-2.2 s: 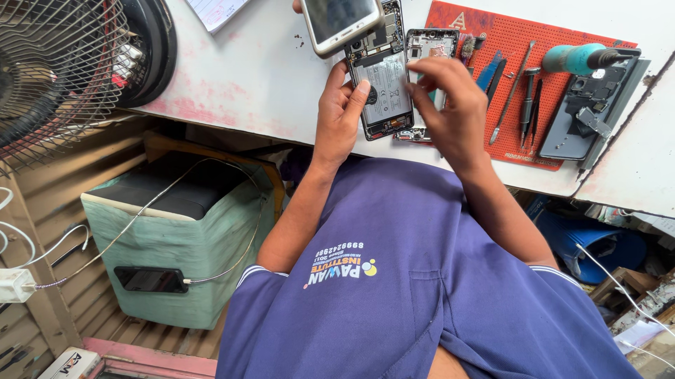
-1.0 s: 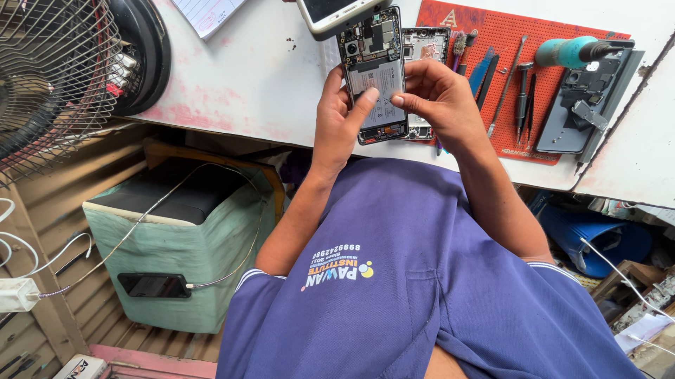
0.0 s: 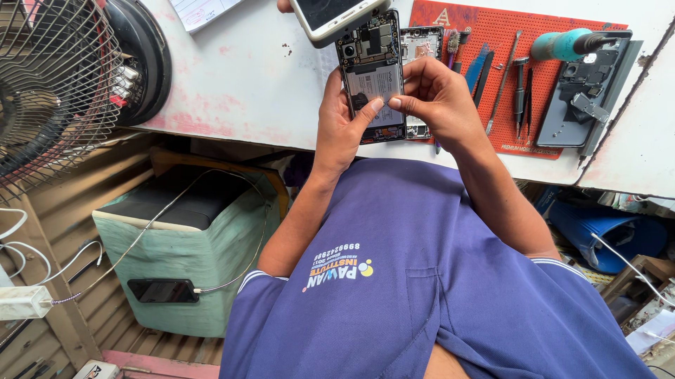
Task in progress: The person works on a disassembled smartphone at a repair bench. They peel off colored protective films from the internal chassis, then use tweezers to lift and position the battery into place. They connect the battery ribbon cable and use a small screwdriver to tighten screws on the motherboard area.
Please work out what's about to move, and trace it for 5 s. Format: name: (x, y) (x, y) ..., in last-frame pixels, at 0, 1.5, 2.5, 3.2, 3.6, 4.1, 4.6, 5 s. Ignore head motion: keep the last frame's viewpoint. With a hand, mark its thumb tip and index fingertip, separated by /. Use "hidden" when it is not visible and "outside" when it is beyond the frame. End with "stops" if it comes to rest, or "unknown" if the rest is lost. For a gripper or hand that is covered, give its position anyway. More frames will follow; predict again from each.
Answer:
opened smartphone chassis with motherboard: (372, 76) (384, 72) (374, 81) (356, 108) (347, 103) stops
gray phone battery: (376, 94) (396, 88) (381, 100) (364, 129) (363, 131) (367, 115) (365, 118) (362, 118)
left hand: (380, 100)/(363, 64) (370, 96)/(364, 68) (346, 86)/(357, 67) (312, 77)/(370, 58) (298, 72)/(357, 50) (309, 71)/(365, 50) (309, 72)/(364, 49) (304, 73)/(358, 50)
right hand: (393, 100)/(398, 78) (392, 91)/(421, 62) (387, 99)/(394, 81) (372, 127)/(380, 111) (372, 133)/(381, 115) (379, 114)/(384, 77) (376, 115)/(383, 80) (370, 116)/(381, 88)

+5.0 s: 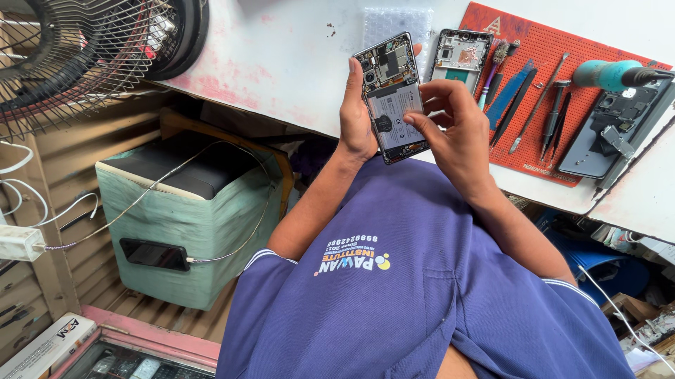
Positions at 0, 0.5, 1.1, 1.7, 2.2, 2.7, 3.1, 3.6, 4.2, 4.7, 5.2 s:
opened smartphone chassis with motherboard: (391, 98) (389, 94) (387, 95) (393, 103) (399, 120) (404, 121) (411, 114) (405, 104) (410, 107) (424, 111) (430, 113)
gray phone battery: (398, 115) (395, 112) (394, 113) (397, 121) (405, 139) (409, 139) (414, 132) (409, 122) (410, 126) (420, 130) (424, 132)
left hand: (350, 60)/(407, 46) (343, 60)/(400, 47) (343, 64)/(396, 45) (355, 70)/(399, 68) (393, 114)/(398, 94) (404, 116)/(398, 93) (405, 123)/(402, 87) (398, 110)/(391, 68) (402, 133)/(392, 75) (408, 141)/(403, 80) (412, 145)/(410, 83)
right hand: (407, 114)/(423, 89) (412, 111)/(416, 82) (413, 111)/(414, 83) (431, 107)/(430, 86) (439, 125)/(434, 104) (429, 143)/(435, 106) (435, 127)/(438, 96) (422, 142)/(435, 81) (450, 98)/(446, 76) (449, 101)/(449, 83) (453, 103)/(453, 88)

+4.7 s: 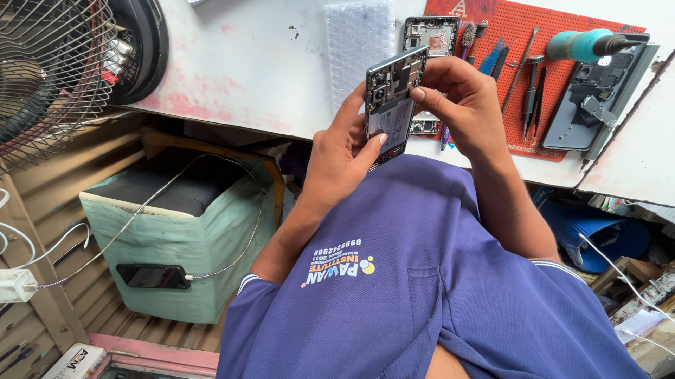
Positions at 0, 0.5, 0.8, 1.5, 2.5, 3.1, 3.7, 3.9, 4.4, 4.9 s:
opened smartphone chassis with motherboard: (392, 105) (399, 107) (400, 106) (410, 108) (400, 113) (366, 94) (364, 62) (365, 63) (366, 71) (347, 67)
gray phone battery: (390, 125) (395, 126) (396, 127) (404, 127) (399, 132) (367, 108) (363, 80) (365, 79) (365, 81) (348, 85)
small black speaker module with foil flap: (598, 112) (598, 112) (598, 112) (598, 112) (598, 112) (598, 112) (598, 112) (598, 112) (598, 112) (629, 119)
left hand: (380, 138)/(366, 76) (384, 142)/(372, 79) (383, 142)/(372, 79) (390, 147)/(380, 88) (385, 145)/(369, 79) (363, 116)/(347, 55) (363, 78)/(345, 17) (367, 82)/(349, 27) (367, 84)/(351, 40) (335, 102)/(329, 84)
right hand: (416, 92)/(414, 74) (421, 94)/(419, 78) (425, 94)/(422, 77) (428, 96)/(430, 83) (414, 90)/(416, 82) (420, 64)/(419, 43) (478, 104)/(477, 96) (486, 121)/(484, 115) (487, 155)/(487, 150) (516, 165)/(520, 159)

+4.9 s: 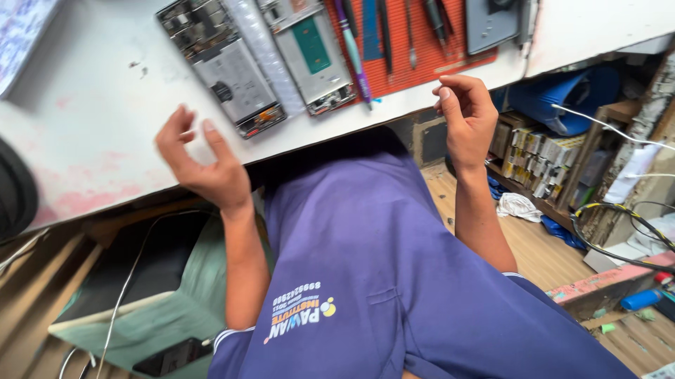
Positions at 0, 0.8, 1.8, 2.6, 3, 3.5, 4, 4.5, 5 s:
left hand: (205, 124)/(181, 110) (236, 107)/(215, 101) (273, 77)/(259, 67) outside outside outside outside outside outside
right hand: (444, 90)/(445, 80) (579, 1)/outside outside outside outside outside outside stops

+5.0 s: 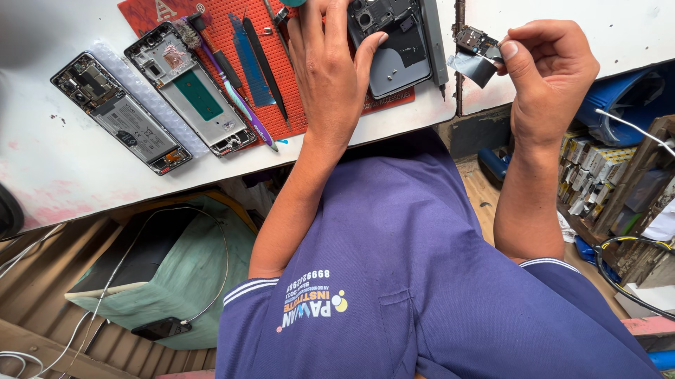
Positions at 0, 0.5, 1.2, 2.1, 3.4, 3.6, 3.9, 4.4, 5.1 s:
small black speaker module with foil flap: (478, 48) (478, 52) (477, 50) (396, 46) (331, 64) stops
orange and black screwdriver: hidden hidden hidden hidden (20, 166) outside (0, 294) outside (13, 276)
tiny screw: hidden hidden hidden (338, 137) (55, 250) (50, 250) (54, 256) (65, 256) hidden
left hand: (389, 29)/outside (393, 25)/outside (392, 79)/(388, 73) (336, 140)/(325, 140) (56, 254)/(44, 250) (52, 253)/(37, 250) (54, 257)/(41, 256) (66, 258)/(52, 257) (29, 264)/(1, 273)
right hand: (508, 39)/(520, 31) (508, 43)/(521, 34) (506, 41)/(520, 33) (414, 50)/(411, 49) (33, 173)/(12, 166) outside (14, 288)/outside outside (25, 278)/(8, 279)

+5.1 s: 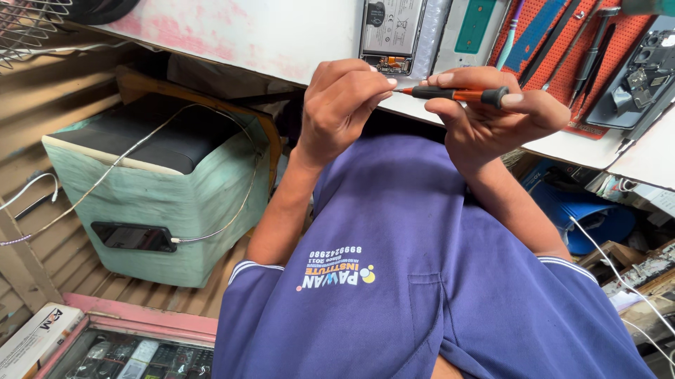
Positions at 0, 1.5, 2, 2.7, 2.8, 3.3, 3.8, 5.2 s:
orange and black screwdriver: (454, 94) (464, 125) (461, 124) (459, 107) (457, 100) (445, 90) (403, 79) (401, 70)
left hand: (390, 88)/(388, 81) (374, 109)/(361, 92) (380, 106)/(363, 89) (390, 96)/(380, 88) (393, 90)/(387, 83) (384, 81)/(394, 77) (370, 67)/(367, 56) (369, 65)/(358, 43)
right hand: (429, 101)/(507, 96) (455, 130)/(530, 131) (452, 125)/(480, 104) (452, 108)/(517, 111) (449, 103)/(512, 107) (436, 97)/(492, 96) (399, 86)/(429, 87) (397, 80)/(430, 74)

